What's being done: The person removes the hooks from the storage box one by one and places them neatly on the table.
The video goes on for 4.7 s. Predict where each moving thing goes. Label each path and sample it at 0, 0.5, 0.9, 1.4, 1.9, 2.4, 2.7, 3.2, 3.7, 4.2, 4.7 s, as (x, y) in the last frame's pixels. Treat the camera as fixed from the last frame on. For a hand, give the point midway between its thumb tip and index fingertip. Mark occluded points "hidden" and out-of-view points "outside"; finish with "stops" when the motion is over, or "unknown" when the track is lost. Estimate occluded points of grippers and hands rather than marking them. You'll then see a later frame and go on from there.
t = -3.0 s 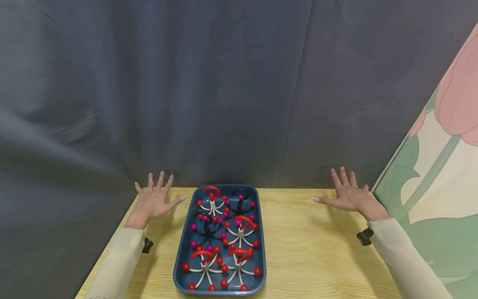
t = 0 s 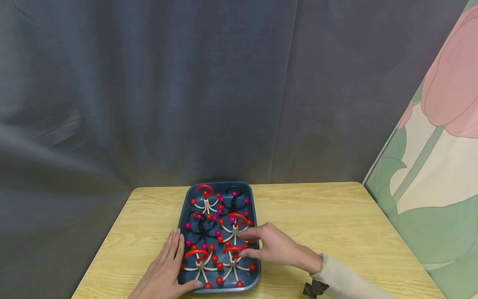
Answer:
white multi-prong hook with red hanger and ball tips: (234, 263) (234, 263) (233, 264) (233, 264) (233, 264) (236, 254) (245, 238) (265, 214) (280, 198) (280, 195) (277, 192)
right hand: (243, 247) (245, 251) (244, 253) (244, 254) (245, 253) (250, 240) (262, 222) (284, 200) (297, 185) (294, 181) (291, 177)

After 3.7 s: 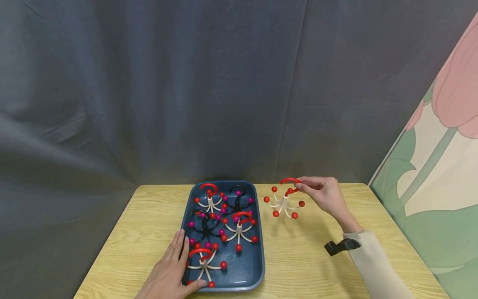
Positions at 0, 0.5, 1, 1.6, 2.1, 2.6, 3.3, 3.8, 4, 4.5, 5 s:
right hand: (302, 185) (298, 181) (295, 177) (293, 177) (292, 178) (291, 172) (247, 207) (222, 231) (217, 237) (209, 248) (208, 254)

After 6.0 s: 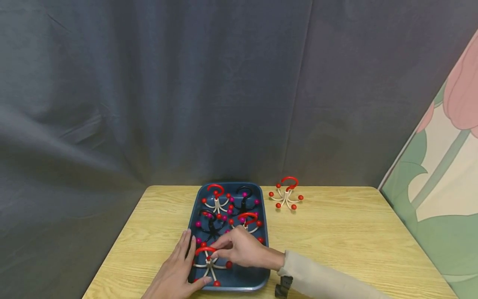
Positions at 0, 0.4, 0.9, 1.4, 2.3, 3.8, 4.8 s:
white multi-prong hook with red hanger and ball tips: (210, 264) (214, 261) (224, 247) (243, 231) (294, 202) (317, 192) (312, 194)
right hand: (215, 255) (218, 249) (231, 235) (257, 216) (316, 189) (334, 181) (327, 184)

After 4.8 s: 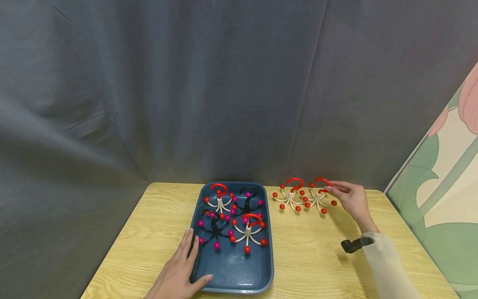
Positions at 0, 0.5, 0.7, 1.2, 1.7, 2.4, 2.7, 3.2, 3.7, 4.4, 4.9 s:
right hand: (333, 186) (334, 186) (334, 185) (335, 183) (329, 181) (284, 196) (269, 204) (260, 214) (261, 217) (261, 219) (259, 221)

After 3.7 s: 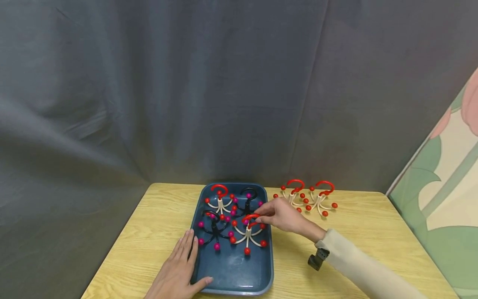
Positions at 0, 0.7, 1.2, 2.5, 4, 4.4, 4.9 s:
white multi-prong hook with red hanger and ball tips: (249, 232) (249, 232) (248, 233) (261, 221) (293, 222) stops
right hand: (261, 219) (262, 220) (259, 222) (277, 208) (308, 207) stops

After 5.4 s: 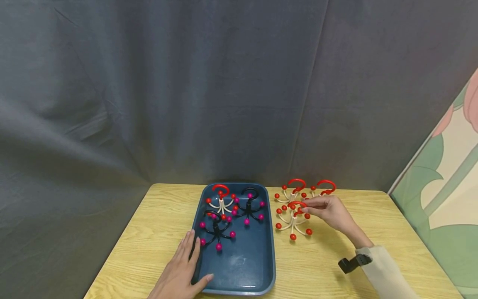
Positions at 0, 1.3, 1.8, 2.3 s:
right hand: (309, 208) (299, 204) (283, 197) (257, 202)

